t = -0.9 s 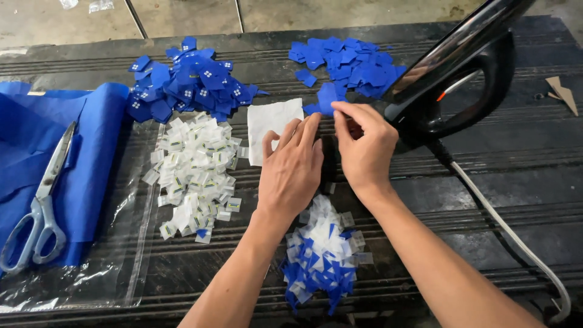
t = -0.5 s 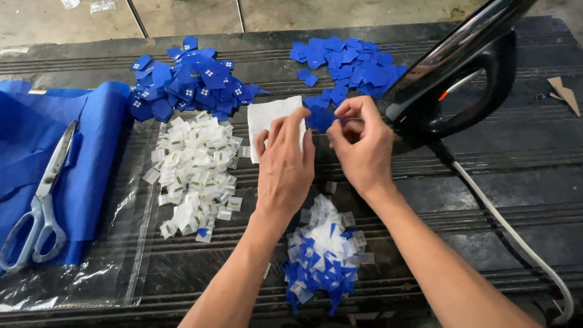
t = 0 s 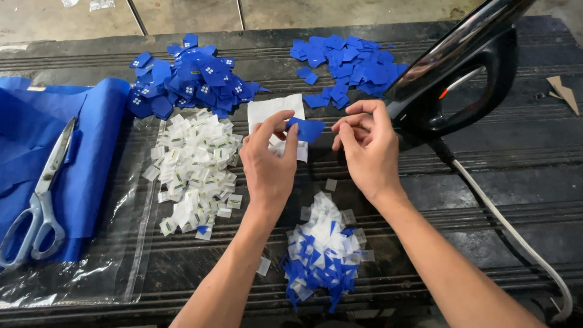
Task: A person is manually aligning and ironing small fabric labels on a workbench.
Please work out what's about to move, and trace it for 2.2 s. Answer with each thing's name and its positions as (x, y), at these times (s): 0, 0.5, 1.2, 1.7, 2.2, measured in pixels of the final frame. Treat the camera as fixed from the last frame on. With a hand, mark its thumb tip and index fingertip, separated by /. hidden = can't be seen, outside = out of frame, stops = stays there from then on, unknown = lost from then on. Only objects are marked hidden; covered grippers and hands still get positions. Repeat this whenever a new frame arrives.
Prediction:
right hand: (346, 126)/(348, 112) (329, 133)/(334, 112) stops

